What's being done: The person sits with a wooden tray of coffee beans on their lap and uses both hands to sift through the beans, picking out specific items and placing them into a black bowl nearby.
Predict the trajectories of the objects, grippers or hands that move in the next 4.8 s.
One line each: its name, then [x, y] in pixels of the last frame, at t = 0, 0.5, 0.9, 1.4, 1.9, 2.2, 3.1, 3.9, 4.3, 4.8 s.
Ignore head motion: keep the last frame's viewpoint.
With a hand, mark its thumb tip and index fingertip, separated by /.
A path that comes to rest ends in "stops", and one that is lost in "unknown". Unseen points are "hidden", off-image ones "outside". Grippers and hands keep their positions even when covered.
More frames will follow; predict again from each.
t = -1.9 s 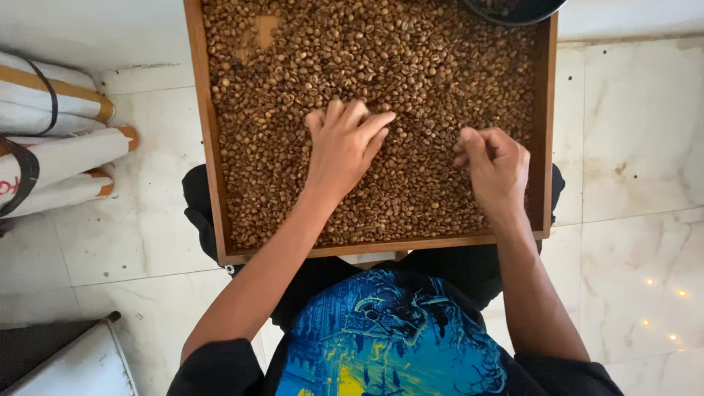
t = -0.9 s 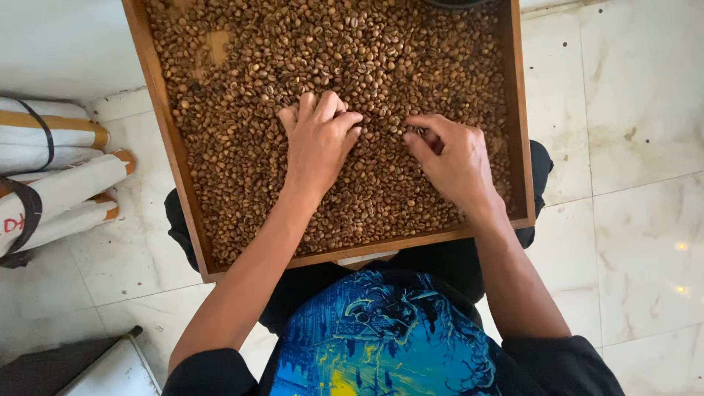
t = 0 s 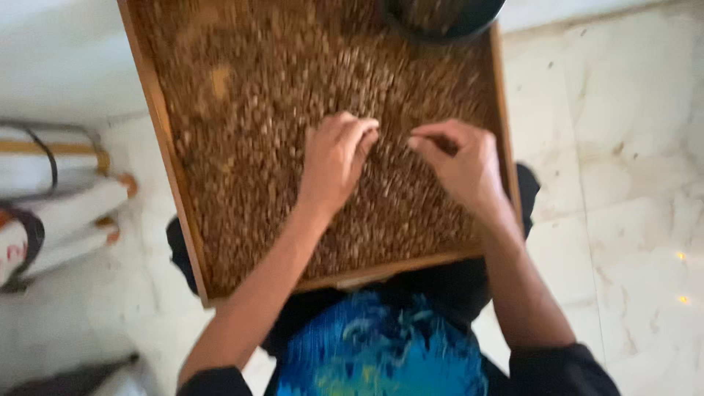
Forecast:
roasted coffee beans: [328, 137] [319, 164] [329, 180] [311, 202] [324, 203] [331, 199] [326, 181] [325, 190] [323, 187] [330, 185]
left hand: [377, 133]/[374, 128] [365, 94]/[365, 72] [246, 237]/[242, 218] [318, 269]/[293, 221] [320, 265]/[305, 200] [352, 241]/[331, 185] [328, 174]/[299, 127] [331, 178]/[312, 181] [340, 227]/[323, 165] [311, 177]/[314, 172]
right hand: [412, 137]/[413, 129] [434, 100]/[432, 82] [306, 241]/[301, 190] [311, 248]/[308, 201] [384, 221]/[385, 166] [355, 235]/[346, 183] [331, 163]/[338, 117] [359, 177]/[359, 165] [369, 217]/[367, 167] [367, 170]/[360, 162]

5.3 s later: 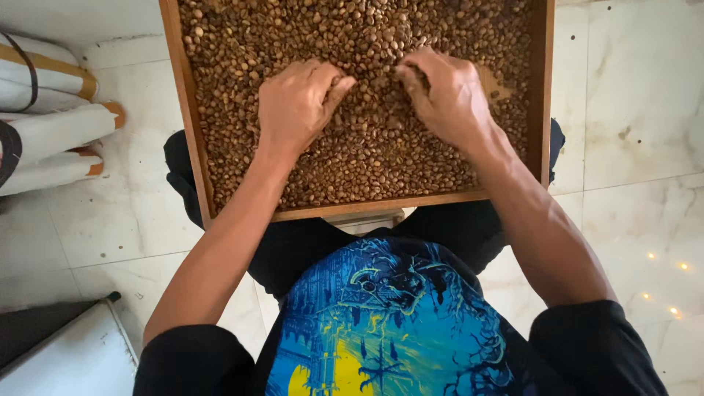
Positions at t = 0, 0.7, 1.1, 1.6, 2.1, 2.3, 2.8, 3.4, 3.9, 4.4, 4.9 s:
left hand: [351, 79]/[335, 82] [357, 65]/[349, 72] [361, 71]/[342, 85] [394, 84]/[370, 95] [403, 118]/[385, 82] [387, 152]/[376, 71] [347, 105]/[355, 81] [366, 75]/[337, 88] [390, 82]/[359, 94] [373, 75]/[376, 74] [370, 150]/[335, 48]
right hand: [401, 67]/[405, 66] [430, 41]/[448, 76] [435, 45]/[440, 53] [438, 50]/[454, 78] [453, 74]/[446, 61] [438, 101]/[436, 57] [404, 113]/[389, 89] [394, 69]/[426, 84] [429, 72]/[428, 61] [420, 75]/[441, 78] [366, 70]/[365, 32]

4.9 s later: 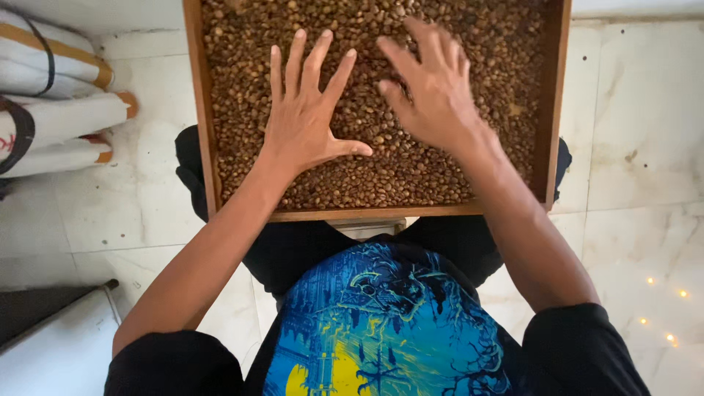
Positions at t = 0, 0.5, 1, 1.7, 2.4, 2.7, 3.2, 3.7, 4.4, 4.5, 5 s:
left hand: [381, 155]/[354, 54] [351, 139]/[301, 44] [324, 137]/[314, 97] [364, 83]/[334, 97] [346, 108]/[342, 73] [310, 105]/[290, 57] [378, 129]/[357, 64] [383, 115]/[354, 44] [387, 112]/[370, 53] [393, 113]/[375, 56] [336, 92]/[339, 72]
right hand: [383, 77]/[384, 40] [340, 106]/[343, 67] [352, 91]/[338, 86] [421, 70]/[450, 83] [384, 124]/[379, 70] [334, 153]/[321, 109] [378, 131]/[380, 74] [385, 104]/[393, 43] [436, 99]/[436, 60] [417, 116]/[422, 69] [449, 81]/[449, 71]

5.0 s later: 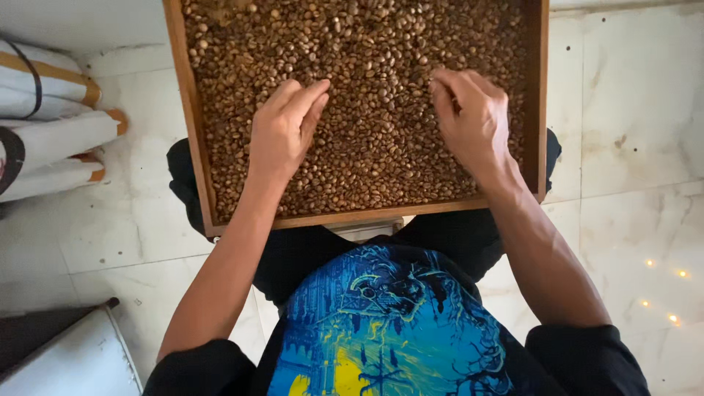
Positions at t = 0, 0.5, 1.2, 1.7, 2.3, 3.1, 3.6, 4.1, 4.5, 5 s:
roasted coffee beans: [359, 97] [349, 104] [318, 121] [319, 125] [322, 123] [345, 117] [367, 108] [374, 114] [371, 112] [373, 105]
left hand: [323, 99]/[325, 79] [242, 122]/[246, 123] [189, 170]/[199, 166] [200, 182]/[200, 170] [209, 187]/[207, 170] [318, 175]/[315, 169] [325, 162]/[321, 173] [382, 175]/[375, 171] [448, 173]/[437, 174] [449, 173]/[433, 176]
right hand: [435, 83]/[435, 73] [327, 152]/[324, 138] [251, 206]/[250, 200] [263, 206]/[264, 204] [293, 153]/[319, 174] [352, 156]/[345, 152] [379, 149]/[368, 141] [436, 146]/[436, 146] [469, 160]/[471, 155] [495, 156]/[500, 155]

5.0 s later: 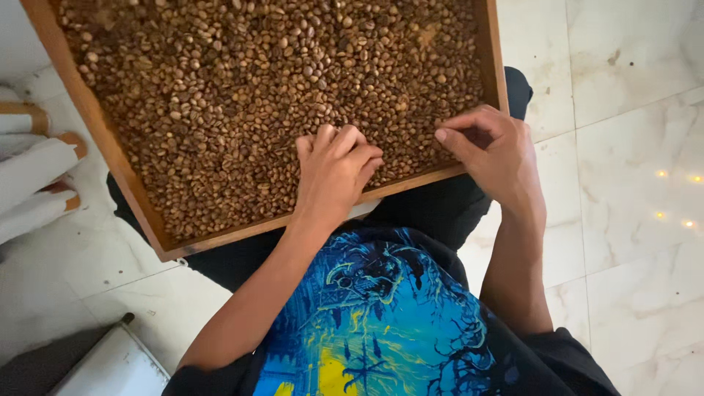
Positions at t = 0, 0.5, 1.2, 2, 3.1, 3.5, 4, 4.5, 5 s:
roasted coffee beans: [286, 97] [273, 88] [254, 57] [256, 68] [241, 87] [238, 86] [252, 77] [262, 73] [266, 63]
left hand: [388, 156]/[373, 162] [425, 140]/[413, 141] outside [225, 131]/[217, 103] [172, 165]/[163, 141] [174, 169]/[167, 149] [205, 159]/[199, 138] [276, 136]/[287, 125] [364, 111]/[368, 92]
right hand: [437, 126]/[444, 123] [448, 137]/[446, 130] outside [302, 99]/[286, 79] [269, 171]/[265, 106] [316, 117]/[303, 80] [400, 82]/[395, 46] [449, 84]/[447, 62] [413, 118]/[411, 98]

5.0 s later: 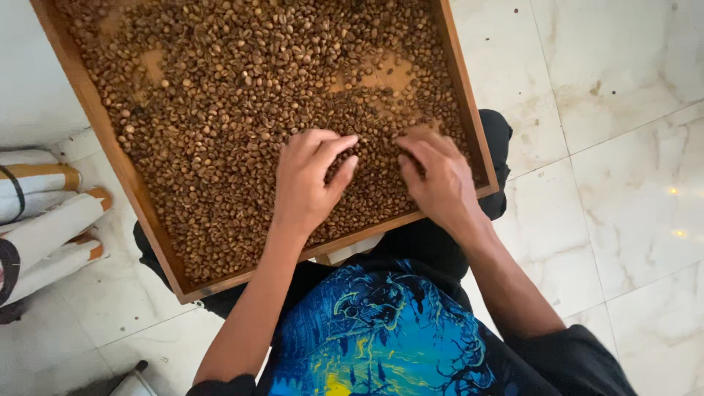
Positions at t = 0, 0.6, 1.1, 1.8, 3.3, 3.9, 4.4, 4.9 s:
roasted coffee beans: [273, 123] [288, 130] [280, 139] [265, 146] [254, 153] [260, 149] [266, 148] [269, 145]
left hand: [355, 155]/[357, 140] [313, 184]/[314, 173] [295, 175]/[255, 131] [241, 175]/[227, 154] [218, 204]/[222, 196] [231, 211]/[227, 199] [262, 214]/[262, 206] [278, 201]/[278, 193]
right hand: [399, 158]/[396, 142] [372, 152]/[371, 137] [358, 146]/[349, 128] [288, 186]/[270, 171] [288, 212]/[284, 204] [302, 211]/[299, 203] [336, 182]/[329, 168] [337, 170]/[331, 156]

